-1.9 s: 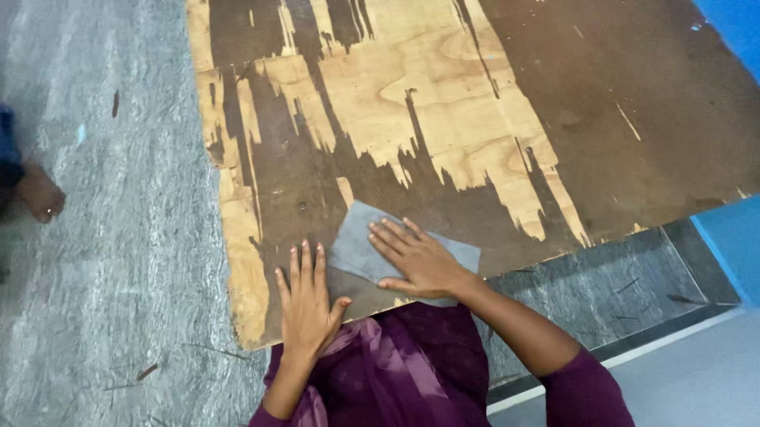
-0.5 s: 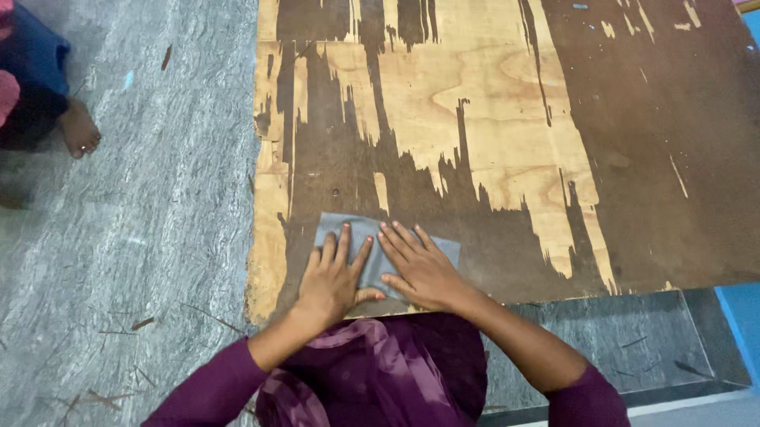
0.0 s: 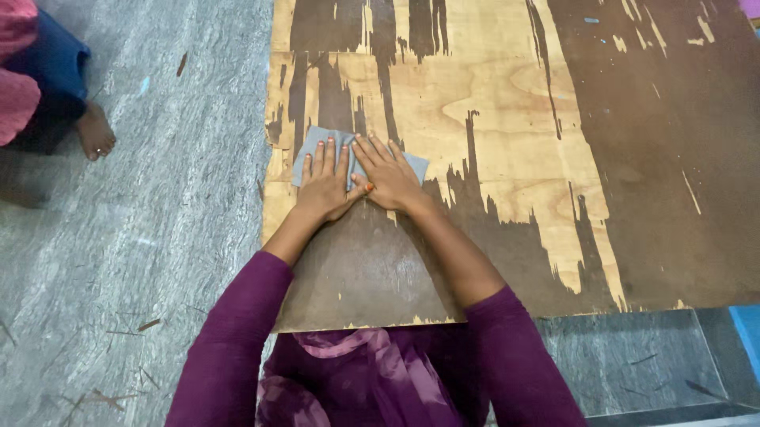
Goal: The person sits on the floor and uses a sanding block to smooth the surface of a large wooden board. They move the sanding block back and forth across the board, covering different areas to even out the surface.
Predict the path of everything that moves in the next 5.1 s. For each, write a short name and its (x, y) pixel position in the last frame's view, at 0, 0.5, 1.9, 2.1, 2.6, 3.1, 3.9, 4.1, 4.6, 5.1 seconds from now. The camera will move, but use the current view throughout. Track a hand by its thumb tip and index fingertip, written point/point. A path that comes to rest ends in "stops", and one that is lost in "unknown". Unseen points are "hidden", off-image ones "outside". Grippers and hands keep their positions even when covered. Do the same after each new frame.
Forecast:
folded gray sandpaper sheet: (359, 168) (355, 264) (350, 277) (342, 263) (342, 187) (401, 264) (359, 249) (391, 247) (354, 183) (401, 263)
left hand: (370, 187)/(342, 144) (362, 296)/(329, 247) (338, 289)/(319, 239) (318, 266)/(289, 228) (331, 266)/(297, 223) (336, 268)/(302, 223) stops
right hand: (353, 178)/(355, 143) (356, 286)/(341, 245) (337, 294)/(331, 250) (315, 279)/(298, 243) (315, 190)/(317, 157) (375, 276)/(374, 235) (329, 266)/(323, 225) (365, 258)/(361, 217) (325, 192)/(326, 154) (376, 282)/(368, 240)

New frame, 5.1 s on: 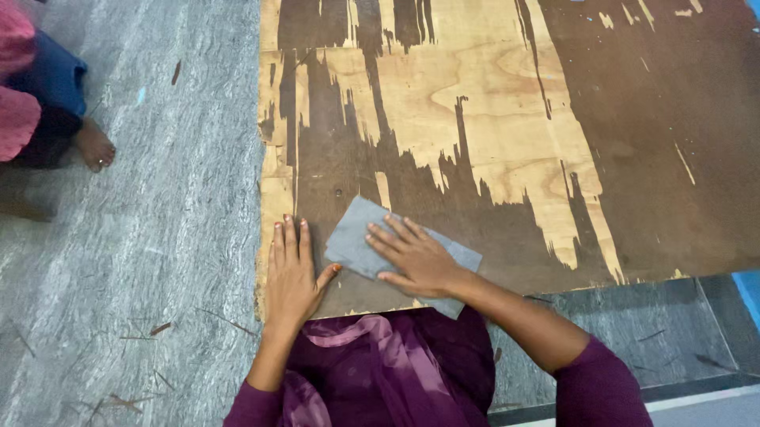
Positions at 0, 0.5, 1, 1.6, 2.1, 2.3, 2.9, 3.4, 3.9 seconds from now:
folded gray sandpaper sheet: (403, 255) (367, 174) (390, 251) (463, 244) (435, 226) (483, 225) (416, 261) (446, 253) (398, 264)
left hand: (340, 264)/(300, 221) (340, 267)/(299, 222) (340, 267)/(298, 221) (340, 266)/(302, 221) (342, 268)/(306, 222) (342, 267)/(306, 221) (343, 267)/(302, 221) (332, 286)/(297, 234) (333, 288)/(296, 236)
right hand: (379, 275)/(369, 235) (334, 182)/(342, 144) (362, 266)/(357, 225) (429, 240)/(447, 204) (406, 224)/(414, 189) (454, 217)/(468, 185) (377, 277)/(398, 231) (417, 262)/(423, 223) (374, 290)/(369, 248)

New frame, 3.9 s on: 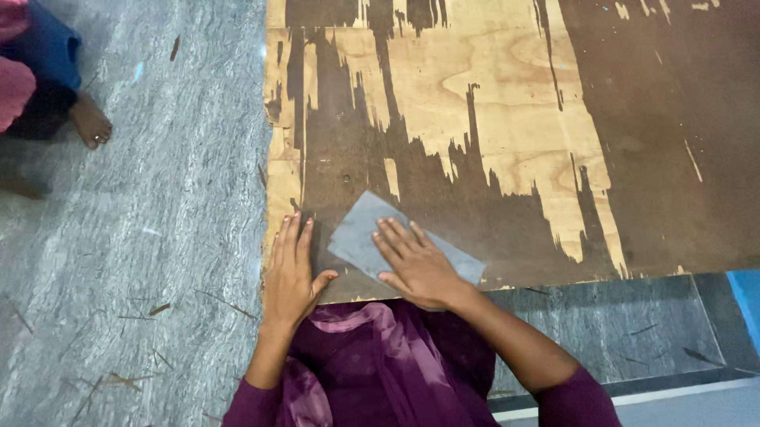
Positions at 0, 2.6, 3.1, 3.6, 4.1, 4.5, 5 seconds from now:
folded gray sandpaper sheet: (406, 250) (351, 163) (383, 247) (359, 174) (389, 216) (359, 224) (376, 197)
right hand: (382, 276)/(378, 233) (320, 171)/(326, 133) (359, 270)/(346, 228) (330, 183)/(328, 145) (364, 229)/(355, 190) (341, 242)/(330, 199) (346, 205)/(353, 164)

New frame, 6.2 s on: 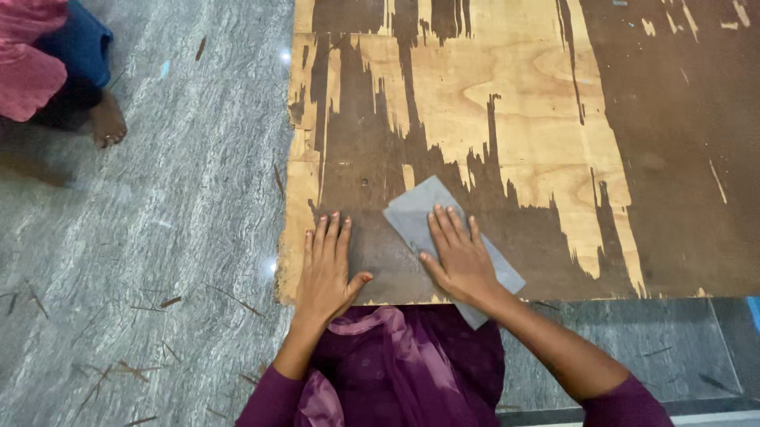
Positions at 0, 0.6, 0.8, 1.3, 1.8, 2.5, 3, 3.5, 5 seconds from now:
folded gray sandpaper sheet: (454, 251) (428, 163) (431, 175) (461, 264) (489, 179) (556, 244) (427, 261) (381, 204) (365, 262)
left hand: (376, 274)/(344, 219) (378, 274)/(352, 223) (376, 275)/(354, 226) (375, 274)/(356, 229) (374, 273)/(355, 230) (376, 272)/(356, 229) (379, 272)/(345, 219) (377, 273)/(347, 219) (360, 286)/(331, 224)
right hand: (423, 256)/(433, 214) (400, 161)/(413, 127) (402, 174)/(413, 141) (435, 275)/(437, 234) (459, 171)/(479, 141) (525, 231)/(549, 203) (398, 278)/(404, 234) (350, 210)/(361, 169) (347, 283)/(332, 250)

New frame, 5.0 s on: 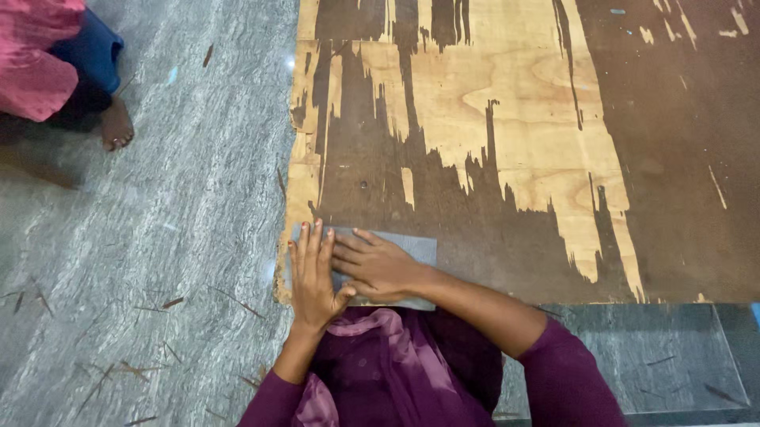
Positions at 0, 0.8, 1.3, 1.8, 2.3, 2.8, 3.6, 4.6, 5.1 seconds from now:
folded gray sandpaper sheet: (363, 267) (410, 259) (427, 186) (440, 216) (389, 233) (391, 236) (372, 189) (440, 195) (422, 259)
left hand: (357, 290)/(329, 229) (362, 287)/(340, 232) (364, 289)/(342, 234) (364, 289)/(339, 235) (368, 290)/(339, 234) (372, 287)/(340, 233) (371, 286)/(340, 234) stops
right hand: (345, 288)/(332, 256) (383, 271)/(385, 228) (403, 179)/(407, 151) (416, 216)/(419, 182) (363, 243)/(361, 204) (362, 246)/(368, 205) (347, 198)/(348, 162) (414, 191)/(425, 158) (394, 272)/(399, 229)

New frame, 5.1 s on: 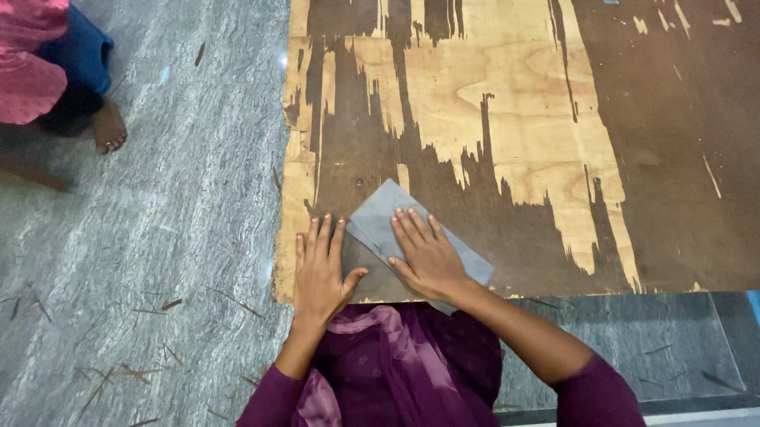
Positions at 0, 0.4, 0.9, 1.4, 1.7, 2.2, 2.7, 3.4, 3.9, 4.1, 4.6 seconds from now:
folded gray sandpaper sheet: (419, 247) (425, 188) (482, 245) (483, 170) (482, 235) (546, 235) (454, 246) (518, 251) (411, 269) (498, 258) (428, 226)
left hand: (371, 267)/(338, 219) (370, 267)/(341, 220) (371, 263)/(347, 229) (393, 274)/(372, 230) (393, 273)/(373, 230) (395, 274)/(375, 233) (392, 274)/(376, 232) (396, 279)/(375, 236) (373, 276)/(356, 236) (356, 275)/(334, 238) (362, 276)/(336, 232)
right hand: (392, 260)/(396, 217) (400, 185)/(409, 153) (454, 245)/(470, 210) (454, 161)/(480, 135) (452, 229)/(474, 196) (519, 217)/(552, 198) (431, 249)/(446, 216) (492, 246)/(513, 219) (384, 286)/(391, 247) (474, 260)/(487, 228) (404, 233)/(409, 197)

